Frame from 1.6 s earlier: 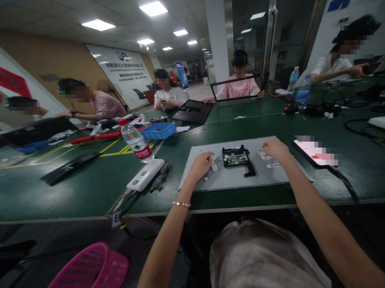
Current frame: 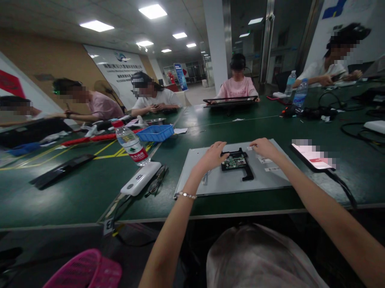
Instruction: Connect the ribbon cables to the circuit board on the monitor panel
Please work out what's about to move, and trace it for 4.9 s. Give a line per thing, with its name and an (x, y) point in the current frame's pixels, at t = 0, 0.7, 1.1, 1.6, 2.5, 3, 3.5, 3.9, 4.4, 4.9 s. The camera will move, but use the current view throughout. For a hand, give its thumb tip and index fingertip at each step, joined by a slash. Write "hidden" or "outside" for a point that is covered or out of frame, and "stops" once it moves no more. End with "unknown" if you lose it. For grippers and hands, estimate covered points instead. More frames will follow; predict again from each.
small white tape piece: (274, 157) (274, 157) (274, 157) (274, 157) (274, 157) (268, 156) (263, 155) (260, 154) (249, 160) (249, 161)
small white tape piece: (249, 149) (249, 149) (238, 148) stops
left hand: (227, 155)/(228, 144) (228, 172)/(226, 147) (229, 173)/(226, 147) (229, 172)/(226, 148) (229, 173)/(226, 147) (229, 173)/(226, 147) (229, 173)/(226, 147) (229, 173)/(227, 148) (235, 169)/(232, 149) (244, 165)/(249, 157)
right hand: (254, 147)/(250, 146) (251, 148)/(249, 149) (239, 149)/(237, 149) (239, 151)/(237, 153) (239, 151)/(236, 151) (264, 152)/(261, 150) (263, 156)/(261, 155) (260, 155)/(258, 155) (250, 159)/(250, 161) (252, 160)/(251, 163)

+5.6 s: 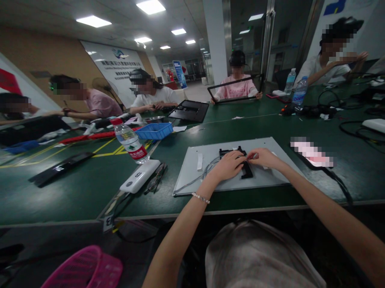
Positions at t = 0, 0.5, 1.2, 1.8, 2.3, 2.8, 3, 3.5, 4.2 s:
long white tape strip: (200, 162) (200, 162) (200, 163) (205, 154) (210, 165) (210, 167) (209, 166) stops
left hand: (243, 164)/(249, 161) (241, 162)/(246, 153) (202, 154)/(204, 149) (197, 149)/(199, 148) (206, 157)/(208, 154) (209, 168)/(213, 160) (209, 168)/(211, 160) (208, 163)/(210, 159) (207, 163)/(211, 160)
right hand: (249, 161)/(248, 161) (252, 154)/(250, 155) (252, 154)/(251, 156) (253, 154)/(251, 155) (240, 157)/(233, 153) (217, 174)/(214, 175) (216, 175)/(213, 174) stops

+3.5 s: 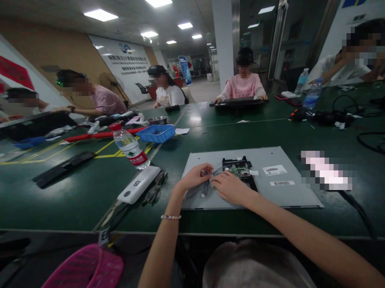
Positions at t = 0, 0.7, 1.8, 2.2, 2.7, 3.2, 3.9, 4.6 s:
long white tape strip: (212, 179) (211, 180) (213, 181) (212, 181) (212, 178) (201, 170) (203, 171) (205, 172)
small white tape piece: (254, 173) (254, 173) (254, 173) (254, 173) (254, 173) (257, 169) (270, 170) (284, 172)
left hand: (211, 177)/(214, 171) (211, 177)/(215, 173) (210, 175)/(213, 171) (209, 172)/(212, 168) (207, 171)/(211, 170) (201, 167)/(206, 161) (225, 178)/(224, 162) (229, 181)/(225, 166)
right hand: (218, 189)/(214, 187) (218, 193)/(213, 190) (216, 199)/(218, 200) (219, 197)/(212, 191) (260, 165)/(256, 163) (261, 171)/(257, 168) (253, 161)/(250, 157) (242, 162)/(240, 163)

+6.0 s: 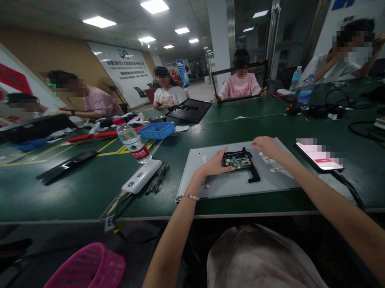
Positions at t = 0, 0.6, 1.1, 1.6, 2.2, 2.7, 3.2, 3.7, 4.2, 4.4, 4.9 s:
small white tape piece: (279, 157) (279, 157) (271, 156) (263, 155) (263, 156) (256, 153) (257, 155) (255, 161) (256, 158) (256, 160) (259, 161)
small white tape piece: (254, 146) (240, 150) stops
right hand: (254, 146)/(253, 146) (241, 152)/(240, 154) (253, 147)/(250, 147) (266, 157)/(265, 155) (265, 155)/(262, 154) (256, 153)/(254, 152) (258, 156)/(253, 148) (257, 162)/(253, 159) (258, 162)/(254, 158) (260, 162)/(255, 160) (261, 160)/(259, 160)

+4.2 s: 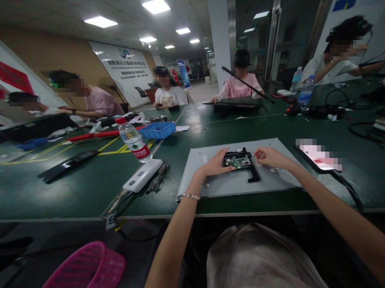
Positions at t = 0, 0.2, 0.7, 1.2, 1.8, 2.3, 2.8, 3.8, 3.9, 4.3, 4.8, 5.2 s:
long white tape strip: (205, 159) (205, 159) (205, 159) (205, 159) (205, 159) (205, 159) (205, 159) (208, 160) (211, 158) (214, 168) (213, 169) (215, 171)
right hand: (258, 161)/(254, 157) (260, 161)/(255, 160) (261, 160)/(259, 160) (258, 162)/(256, 160) (259, 164)/(256, 163) (252, 161)/(252, 161) (252, 161)/(252, 159) (251, 158)/(250, 158) (251, 158)/(249, 158) (245, 155)/(240, 155) (218, 181)/(218, 179) (220, 189)/(219, 183)

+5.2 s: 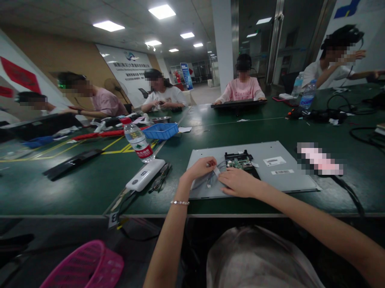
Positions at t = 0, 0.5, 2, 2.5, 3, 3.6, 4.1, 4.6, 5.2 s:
long white tape strip: (217, 172) (216, 169) (205, 167) (205, 168) (204, 163) (204, 156) stops
small white tape piece: (241, 152) (241, 152) (241, 152) (242, 148) (255, 147) (255, 147) (255, 147) (254, 146) (240, 150)
left hand: (214, 168)/(217, 167) (213, 164)/(214, 161) (205, 158)/(206, 153) (206, 159)/(208, 153) (219, 163)/(218, 151) (226, 173)/(223, 153) (229, 166)/(223, 148) (234, 168)/(228, 149) (234, 169)/(228, 150)
right hand: (221, 190)/(221, 183) (232, 175)/(227, 172) (252, 153)/(248, 148) (243, 148)/(241, 149) (257, 151)/(255, 148) (257, 157)/(256, 148) (257, 154)/(256, 142) (255, 148)/(253, 150) (239, 153)/(237, 151)

